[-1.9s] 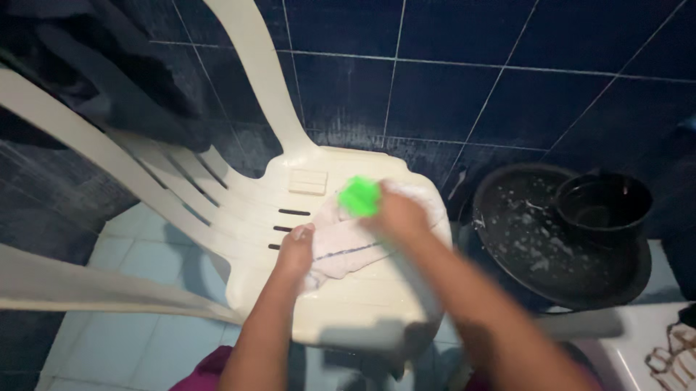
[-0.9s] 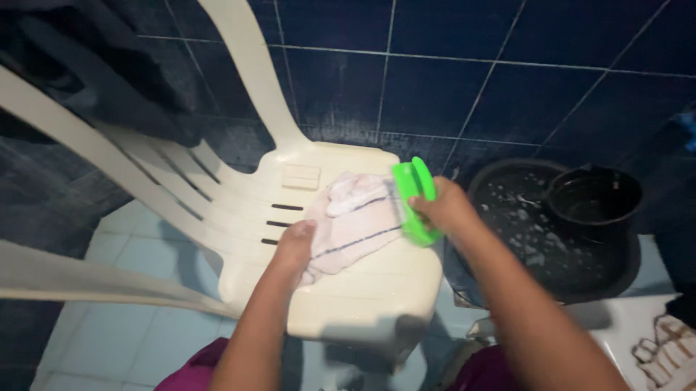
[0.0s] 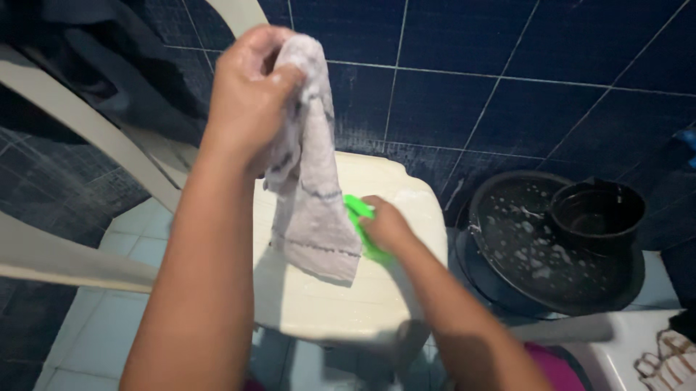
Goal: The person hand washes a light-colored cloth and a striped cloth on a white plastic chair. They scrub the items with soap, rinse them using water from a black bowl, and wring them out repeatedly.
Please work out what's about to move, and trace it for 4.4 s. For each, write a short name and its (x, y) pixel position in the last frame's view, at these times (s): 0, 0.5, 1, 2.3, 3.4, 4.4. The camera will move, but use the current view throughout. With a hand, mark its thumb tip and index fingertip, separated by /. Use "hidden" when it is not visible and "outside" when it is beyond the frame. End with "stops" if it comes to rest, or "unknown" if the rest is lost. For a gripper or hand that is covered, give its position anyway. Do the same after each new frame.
pale pink cloth with thin dark lines: (312, 174) (334, 189) (357, 197) (359, 170) (363, 211) (374, 200)
green scrub brush: (364, 227) (304, 226) stops
left hand: (305, 77)/(308, 53) (310, 109)/(325, 101) (354, 164)/(370, 159) (350, 149)/(352, 144) (319, 131)/(333, 135) (330, 138)/(339, 127)
right hand: (363, 221)/(365, 200) (365, 183)/(359, 179) (353, 155)/(362, 162) (361, 161)/(367, 148) (370, 167)/(360, 149) (397, 140)/(385, 136)

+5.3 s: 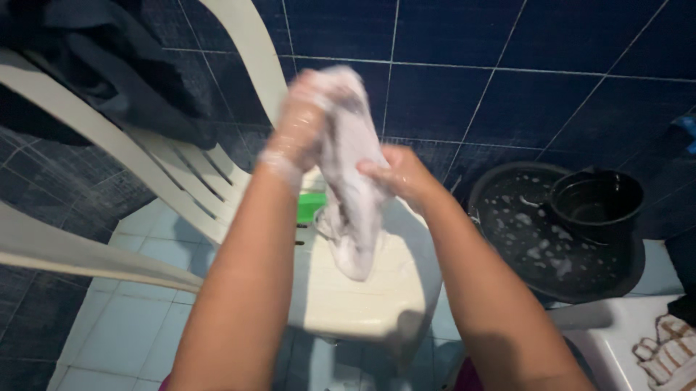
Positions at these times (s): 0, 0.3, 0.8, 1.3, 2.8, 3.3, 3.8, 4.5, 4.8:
pale pink cloth with thin dark lines: (351, 174) (363, 161) (373, 197) (335, 145) (341, 167) (372, 196) (364, 168) (360, 182) (351, 178)
left hand: (344, 95)/(341, 92) (316, 111)/(330, 108) (382, 156)/(374, 140) (298, 63)/(308, 61) (338, 137)/(357, 143) (386, 182)/(374, 144) (344, 127)/(361, 118) (373, 134)/(367, 132) (281, 104)/(301, 101)
right hand: (364, 157)/(361, 156) (382, 112)/(370, 108) (370, 99)/(378, 117) (380, 172)/(382, 160) (340, 168)/(350, 139) (388, 157)/(386, 150) (363, 122)/(355, 123) (379, 129)/(379, 123) (388, 157)/(379, 149)

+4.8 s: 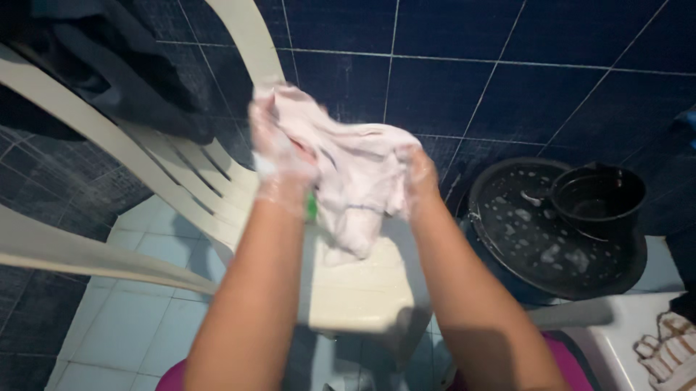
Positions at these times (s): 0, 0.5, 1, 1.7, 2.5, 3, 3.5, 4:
pale pink cloth with thin dark lines: (350, 174) (365, 186) (351, 164) (367, 205) (362, 177) (373, 204) (350, 182) (366, 199)
left hand: (278, 98)/(299, 95) (350, 146)/(359, 153) (344, 113)/(351, 104) (363, 151)/(361, 144) (344, 141)/(355, 140) (389, 147)/(378, 144) (293, 98)/(308, 101) (368, 155)/(369, 153)
right hand: (388, 152)/(379, 144) (359, 125)/(366, 131) (363, 163)/(365, 156) (375, 125)/(387, 134) (362, 131)/(363, 142) (386, 112)/(384, 126) (392, 129)/(379, 123) (364, 119)/(377, 134)

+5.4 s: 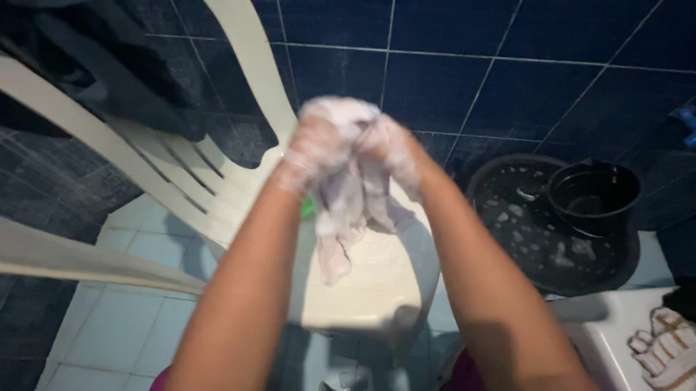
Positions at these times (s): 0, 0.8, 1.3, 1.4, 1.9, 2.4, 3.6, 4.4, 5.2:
pale pink cloth with thin dark lines: (348, 179) (352, 178) (345, 144) (327, 139) (343, 178) (369, 192) (360, 162) (372, 194) (370, 170)
left hand: (360, 116)/(355, 99) (338, 138)/(357, 139) (339, 80)/(349, 70) (297, 58)/(311, 51) (342, 139)/(355, 135) (369, 137)/(353, 119) (377, 110)/(379, 105) (362, 142)/(370, 140) (350, 142)/(362, 133)
right hand: (365, 145)/(359, 137) (353, 125)/(354, 121) (360, 158)/(361, 142) (372, 162)/(366, 148) (350, 138)/(356, 130) (367, 151)/(377, 154) (365, 148)/(380, 130) (385, 123)/(399, 114) (346, 158)/(353, 150)

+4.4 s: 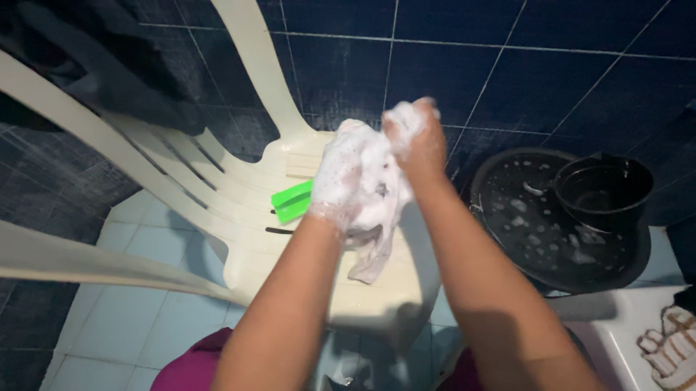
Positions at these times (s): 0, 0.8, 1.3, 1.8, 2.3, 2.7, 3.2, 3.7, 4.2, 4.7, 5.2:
pale pink cloth with thin dark lines: (373, 190) (372, 166) (364, 173) (363, 172) (361, 155) (371, 195) (357, 149) (362, 176) (368, 142) (363, 141) (398, 161)
left hand: (362, 136)/(371, 135) (350, 136)/(362, 127) (348, 140)/(349, 130) (358, 130)/(358, 129) (325, 129)/(344, 129) (365, 156)/(376, 154) (312, 87)/(337, 84) (353, 126)/(369, 131) (349, 99)/(368, 88) (318, 133)/(340, 123) (395, 160)/(391, 139)
right hand: (386, 117)/(400, 107) (346, 153)/(353, 145) (387, 189)/(392, 160) (371, 173)/(380, 155) (373, 146)/(371, 135) (373, 135)/(386, 120) (387, 140)/(380, 126) (354, 117)/(367, 115) (369, 176)/(392, 139) (378, 144)/(370, 126) (430, 130)/(398, 130)

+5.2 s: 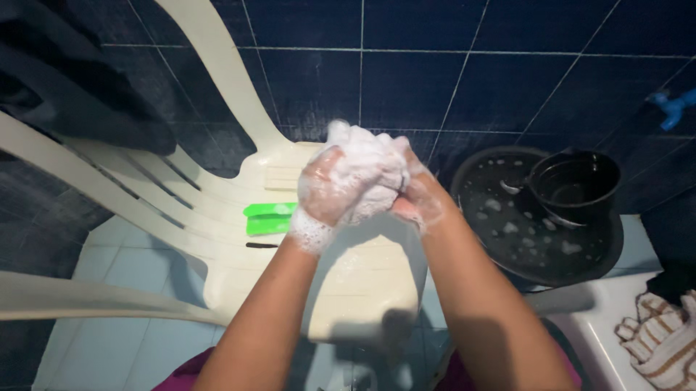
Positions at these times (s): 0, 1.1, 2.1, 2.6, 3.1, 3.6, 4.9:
pale pink cloth with thin dark lines: (364, 172) (488, 166) (564, 228) stops
white cloth with brown stripes: (658, 339) (658, 339) (658, 339) (658, 339) (658, 339) (658, 339) (358, 193)
left hand: (368, 168)/(362, 148) (415, 189)/(400, 172) (423, 217)/(413, 188) (383, 210)/(370, 185) (415, 235)/(405, 205) (443, 243)/(444, 217) (339, 167)/(341, 150)
right hand: (399, 138)/(369, 139) (481, 161)/(492, 150) (489, 203)/(473, 207) (411, 166)/(401, 175) (418, 199)/(415, 198) (694, 321)/outside (418, 160)/(416, 150)

